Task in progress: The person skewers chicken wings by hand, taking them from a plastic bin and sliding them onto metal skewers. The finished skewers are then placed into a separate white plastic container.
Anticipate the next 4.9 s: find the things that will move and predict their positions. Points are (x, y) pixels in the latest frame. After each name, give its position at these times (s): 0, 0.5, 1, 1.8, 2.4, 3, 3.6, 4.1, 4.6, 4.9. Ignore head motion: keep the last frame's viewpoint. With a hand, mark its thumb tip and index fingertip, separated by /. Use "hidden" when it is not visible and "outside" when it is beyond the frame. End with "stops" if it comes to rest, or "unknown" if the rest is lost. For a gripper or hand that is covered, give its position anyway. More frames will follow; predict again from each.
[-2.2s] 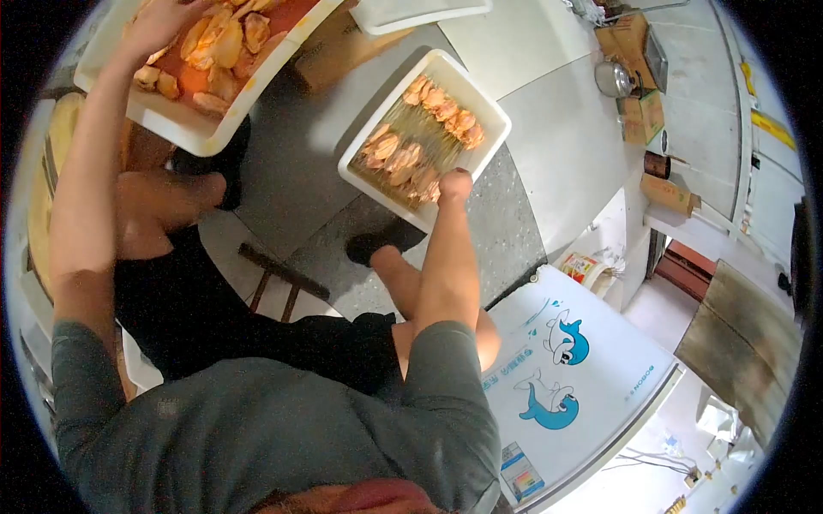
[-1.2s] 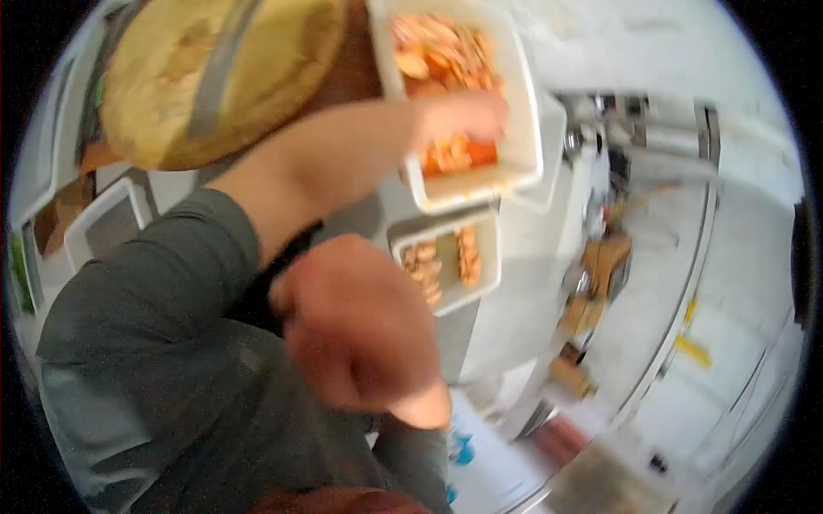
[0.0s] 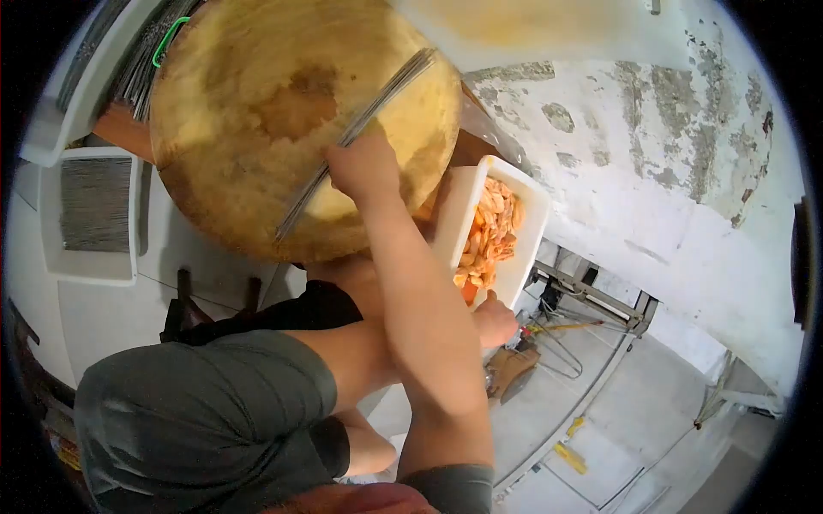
bundle of metal skewers: (351, 134) (408, 161) (536, 145) (617, 370) (471, 392) (473, 394) (464, 368) (458, 369) (457, 372) (464, 368)
marinated chicken wing: hidden hidden hidden hidden hidden (472, 287) (506, 322) (510, 327) (511, 332) (518, 339)
left hand: (490, 331)/(485, 323) (490, 337)/(486, 330) (486, 336)/(482, 330) (481, 305)/(477, 301) (449, 280)/(452, 267) (462, 296)/(470, 276) (510, 326)/(506, 318) (516, 332)/(512, 318) (517, 333)/(517, 325) (524, 340)/(520, 333)
right hand: (333, 150)/(344, 161) (393, 169)/(381, 170) (461, 154)/(451, 153) (600, 369)/(596, 361) (448, 397)/(444, 398) (449, 404)/(440, 404) (437, 384)/(431, 381) (428, 387)/(424, 383) stops

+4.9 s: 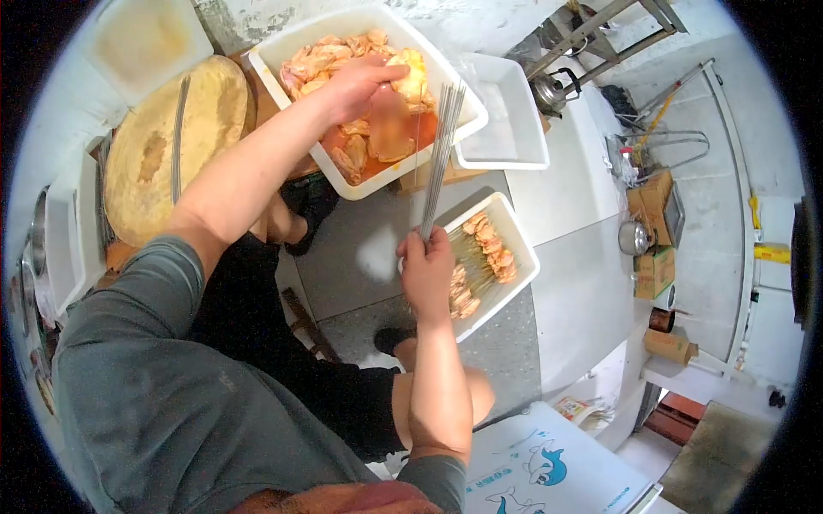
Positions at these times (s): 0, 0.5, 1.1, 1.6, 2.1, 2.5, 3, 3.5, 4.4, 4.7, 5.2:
bundle of metal skewers: (436, 177) (436, 174) (437, 175) (434, 174) (433, 172) (439, 167) (443, 153) (443, 146) (434, 156) (421, 151) (433, 154)
marinated chicken wing: (409, 75) (401, 67) (403, 67) (398, 61) (402, 63) (408, 69) (416, 80) (424, 96) (407, 82) stops
single metal skewer: (415, 173) (413, 166) (413, 164) (412, 162) (411, 160) (417, 158) (420, 144) (421, 132) (395, 137) stops
left hand: (407, 66)/(406, 69) (400, 57)/(405, 60) (416, 58)/(406, 59) (404, 55)/(401, 57) (409, 56)/(405, 64) (413, 69)/(415, 67) (420, 79)/(425, 81) (426, 95)/(426, 99) (415, 80)/(406, 91) stops
right hand: (412, 235)/(410, 237) (415, 238)/(414, 238) (416, 236)/(414, 236) (414, 232)/(411, 232) (412, 231)/(410, 232) (417, 227)/(414, 234) (419, 207)/(417, 210) (416, 189)/(413, 191) (420, 192)/(416, 199) (413, 195)/(411, 199) (410, 194)/(410, 199)

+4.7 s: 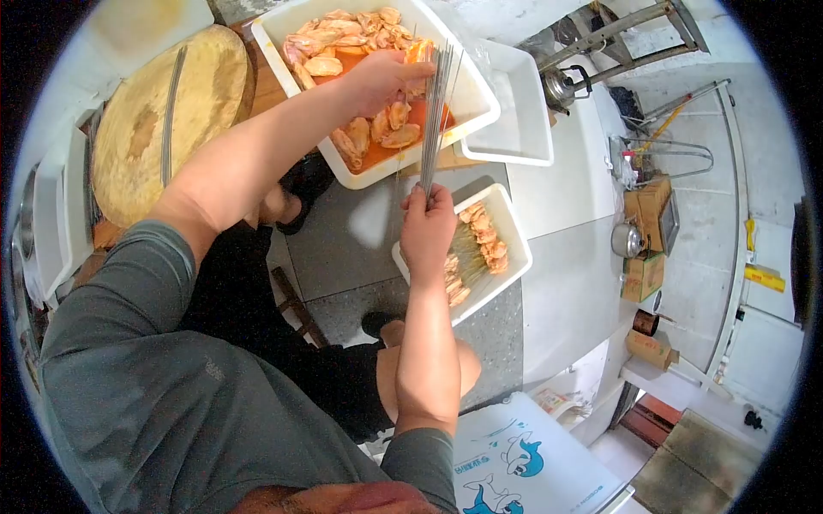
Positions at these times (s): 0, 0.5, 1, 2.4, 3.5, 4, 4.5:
bundle of metal skewers: (430, 144) (443, 149) (447, 157) (443, 164) (458, 175) (454, 184) (450, 177)
marinated chicken wing: (418, 67) (423, 66) (425, 65) (427, 66) (411, 50) (413, 48) (419, 57)
left hand: (434, 66)/(425, 76) (431, 70)/(426, 77) (430, 64)/(424, 71) (428, 71)/(424, 74) (419, 50)/(417, 59) (424, 48)/(423, 55) (429, 57)/(431, 66)
right hand: (418, 189)/(415, 193) (416, 189)/(414, 194) (414, 187)/(414, 193) (416, 188)/(414, 194) (422, 200)/(424, 199) (419, 213)/(422, 210) (416, 207)/(414, 210)

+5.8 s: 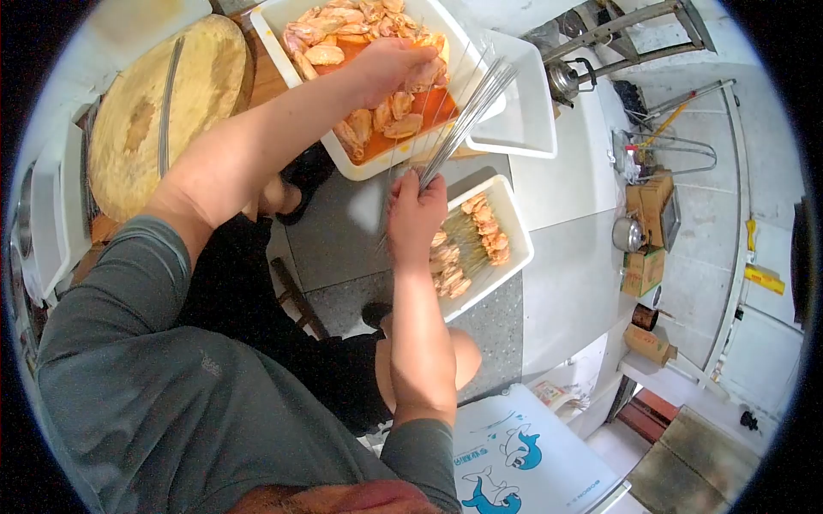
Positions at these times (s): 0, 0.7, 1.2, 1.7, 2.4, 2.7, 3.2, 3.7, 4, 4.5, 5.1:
bundle of metal skewers: (449, 144) (449, 140) (440, 138) (504, 249) (483, 248) (494, 249) (498, 246) (453, 185) (446, 171) stops
marinated chicken wing: (430, 59) (431, 74) (416, 56) (511, 192) (482, 207) stops
marinated chicken wing: hidden hidden hidden hidden hidden (364, 135) (396, 77) (442, 63) (432, 51) stops
single metal skewer: (399, 122) (402, 126) (446, 183) (474, 223) hidden hidden hidden hidden hidden hidden hidden
single metal skewer: (424, 116) (426, 123) (460, 189) (481, 235) hidden hidden hidden hidden hidden hidden hidden
left hand: (437, 53)/(438, 67) (442, 66)/(441, 74) (429, 53)/(431, 67) (376, 100)/(376, 87) (354, 128)/(357, 115) (365, 143)/(369, 129) (395, 85)/(386, 86) (437, 63)/(438, 67) (432, 58)/(440, 63) (431, 43)/(436, 53) (432, 44)/(435, 57)
right hand: (412, 171)/(408, 175) (416, 161)/(412, 168) (410, 164)/(408, 169) (477, 252)/(477, 255) (461, 250)/(458, 248) (474, 253)/(473, 253) (474, 260)/(469, 261) (422, 219)/(421, 218) (414, 207)/(416, 207) (418, 206)/(412, 214) (418, 208)/(413, 215)

